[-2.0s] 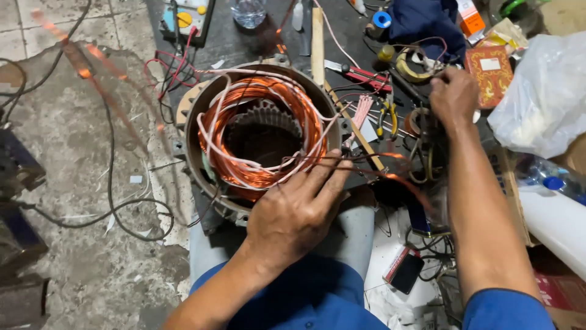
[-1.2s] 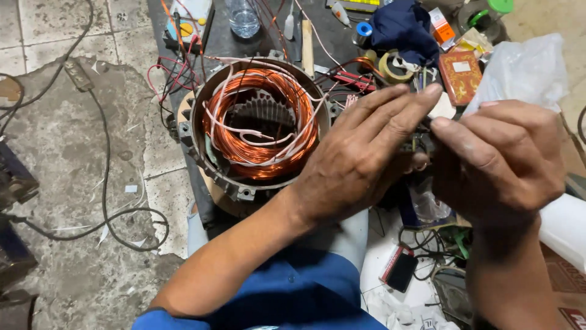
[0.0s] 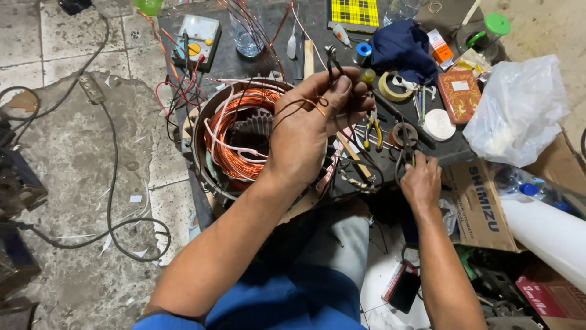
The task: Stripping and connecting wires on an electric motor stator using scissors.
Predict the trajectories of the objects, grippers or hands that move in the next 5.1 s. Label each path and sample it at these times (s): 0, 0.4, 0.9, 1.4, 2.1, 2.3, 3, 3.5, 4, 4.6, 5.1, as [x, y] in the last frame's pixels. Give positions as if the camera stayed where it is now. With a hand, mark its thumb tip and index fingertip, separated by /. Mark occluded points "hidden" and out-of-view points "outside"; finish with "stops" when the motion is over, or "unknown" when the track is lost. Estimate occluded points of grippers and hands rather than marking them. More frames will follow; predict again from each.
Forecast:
large dark metal scissors: [406, 151] [406, 151] [430, 151] [433, 165] [412, 196] [399, 210] [440, 201] [457, 201] [425, 182] [431, 186] [437, 186]
bundle of old dark lead wires: [335, 73] [328, 76] [329, 69] [385, 175] [387, 188] [381, 190] [382, 185] [371, 180] [387, 191] [388, 185] [387, 186]
left hand: [345, 83]/[359, 74] [341, 89]/[352, 82] [342, 82]/[353, 71] [404, 189]/[416, 176] [393, 193]/[389, 206] [396, 199]/[398, 182] [394, 198]/[391, 188] [381, 201]/[376, 187] [389, 212]/[387, 197] [386, 203]/[384, 197] [385, 195]/[385, 194]
right hand: [409, 166]/[418, 151] [409, 171]/[420, 152] [414, 156]/[426, 157] [422, 154]/[393, 153] [370, 207]/[375, 213] [374, 224]/[376, 225] [400, 197]/[403, 181] [412, 205]/[413, 196] [390, 180]/[404, 171] [388, 183]/[398, 168] [390, 185]/[394, 174]

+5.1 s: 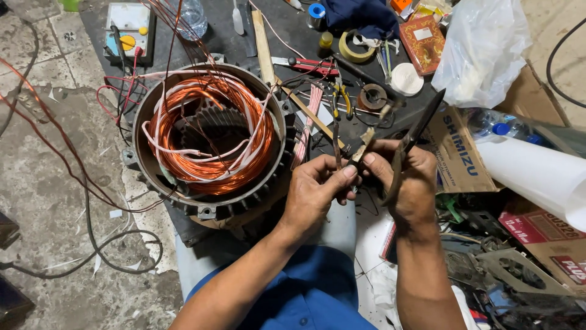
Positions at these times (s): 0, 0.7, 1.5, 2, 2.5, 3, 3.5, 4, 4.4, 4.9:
large dark metal scissors: [406, 148] [422, 141] [413, 139] [408, 156] [378, 154] [429, 147] [432, 139] [424, 124] [394, 134] [413, 167]
bundle of old dark lead wires: [355, 158] [360, 156] [353, 148] [339, 139] [350, 156] [360, 147] [372, 156] [372, 155] [357, 154] [345, 148]
left hand: [354, 169]/[354, 167] [355, 169]/[352, 166] [344, 164]/[359, 174] [339, 159]/[349, 150] [356, 169]/[353, 162] [351, 166]/[350, 159] [361, 184]/[362, 173] [356, 181]/[367, 172] [361, 175]/[363, 170] [351, 163]/[351, 157]
right hand: [359, 156]/[361, 143] [376, 141]/[384, 133] [369, 153]/[370, 142] [372, 157]/[380, 141] [352, 156]/[359, 156] [382, 149]/[391, 130] [382, 131]/[388, 127] [378, 131]/[382, 129] [360, 138]/[369, 143] [391, 175]/[386, 184]

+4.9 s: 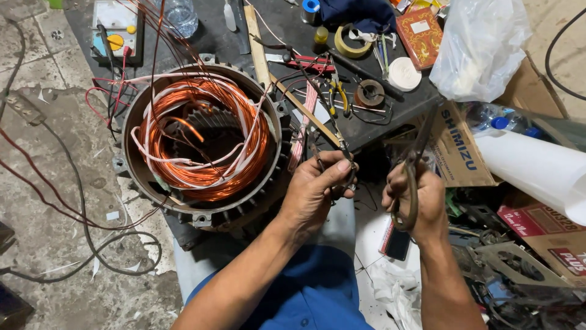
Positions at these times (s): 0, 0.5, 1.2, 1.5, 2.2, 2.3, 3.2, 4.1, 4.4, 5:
large dark metal scissors: [412, 165] [373, 188] [366, 184] [367, 184] [365, 183] [365, 182] [361, 177] [396, 126] [383, 122] [369, 186]
bundle of old dark lead wires: [342, 147] [336, 141] [334, 140] [334, 140] [329, 139] [330, 140] [336, 140] [362, 162] [358, 159] [332, 150]
left hand: [349, 163]/[349, 156] [344, 158]/[342, 153] [343, 160]/[343, 153] [344, 159]/[342, 152] [337, 153]/[336, 149] [339, 154]/[337, 151] [343, 156]/[344, 152] [361, 180]/[361, 165] [362, 184]/[362, 169] [340, 161]/[340, 158]
right hand: [390, 173]/[385, 182] [355, 205]/[380, 199] [348, 194]/[378, 197] [350, 192]/[380, 204] [348, 192]/[380, 204] [348, 189]/[380, 200] [348, 182]/[369, 191] [366, 131]/[370, 129] [355, 134]/[356, 132] [365, 200]/[380, 194]

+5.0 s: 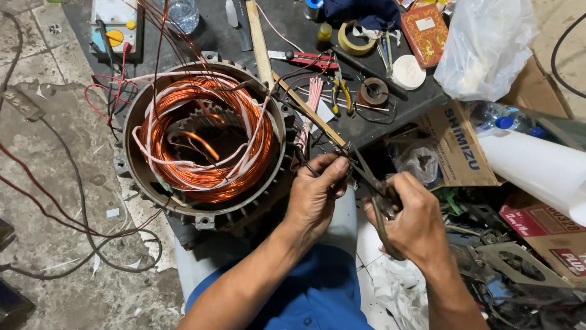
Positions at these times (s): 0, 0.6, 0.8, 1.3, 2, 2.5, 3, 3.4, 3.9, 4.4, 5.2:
large dark metal scissors: [374, 186] [372, 185] [371, 183] [372, 181] [367, 177] [363, 174] [361, 171] [364, 170] [359, 172] [370, 173] [364, 171]
left hand: [345, 161]/[344, 158] [350, 165]/[347, 158] [350, 164]/[347, 157] [352, 160]/[347, 151] [357, 163]/[354, 156] [355, 163]/[352, 155] [353, 160]/[350, 151] [353, 157]/[352, 154] [349, 159]/[348, 158] [353, 169]/[353, 168] [350, 165]/[348, 165]
right hand: [369, 201]/[385, 195] [354, 193]/[386, 194] [352, 191]/[385, 193] [357, 194]/[384, 190] [349, 182]/[379, 189] [352, 177]/[375, 182] [351, 177]/[375, 185] [358, 175]/[371, 178] [347, 175]/[370, 182] [373, 175]/[385, 180] [353, 178]/[376, 182]

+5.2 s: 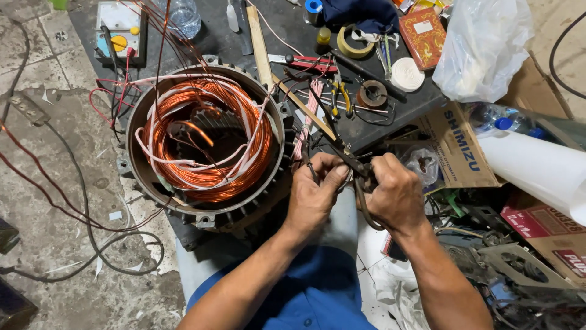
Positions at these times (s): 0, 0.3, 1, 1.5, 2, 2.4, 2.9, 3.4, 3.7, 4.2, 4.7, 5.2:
large dark metal scissors: [362, 172] [365, 174] [364, 175] [366, 174] [363, 173] [369, 185] [363, 174] [361, 170] [364, 178] [358, 174] [365, 178] [360, 175]
bundle of old dark lead wires: [335, 145] [337, 145] [338, 145] [341, 147] [340, 145] [349, 154] [347, 149] [340, 147] [345, 149] [343, 147] [347, 157] [345, 151]
left hand: [347, 166]/[346, 166] [353, 169]/[351, 169] [346, 166]/[347, 168] [353, 176]/[350, 175] [362, 169]/[349, 160] [349, 171]/[349, 173] [351, 171]/[349, 170] [350, 168]/[351, 169] [348, 169]/[351, 169] [350, 172]/[350, 171] [341, 173]/[351, 170] [354, 174]/[353, 169]
right hand: [351, 179]/[374, 183] [357, 180]/[380, 186] [359, 188]/[370, 184] [359, 184]/[377, 186] [360, 172]/[375, 182] [357, 193]/[370, 204] [351, 173]/[365, 181] [350, 180]/[375, 188] [345, 183]/[363, 192] [353, 174]/[363, 185] [357, 194]/[366, 210] [351, 171]/[357, 177]

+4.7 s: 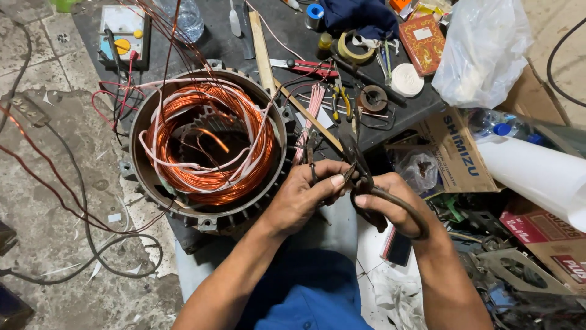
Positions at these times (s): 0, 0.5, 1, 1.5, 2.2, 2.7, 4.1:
large dark metal scissors: [366, 182] [362, 179] [383, 171] [386, 177] [387, 179] [405, 172] [395, 189]
bundle of old dark lead wires: [349, 160] [347, 155] [349, 159] [353, 161] [349, 160] [362, 164] [343, 194]
left hand: [343, 177]/[353, 173] [356, 177]/[355, 172] [351, 171]/[352, 164] [354, 172]/[354, 160] [365, 173]/[364, 155] [367, 174]/[380, 156] [361, 198]/[364, 188]
right hand: [359, 198]/[367, 213] [352, 174]/[359, 180] [352, 177]/[353, 183] [354, 188]/[351, 188] [361, 189]/[363, 184] [377, 189]/[371, 192] [364, 184]/[370, 182]

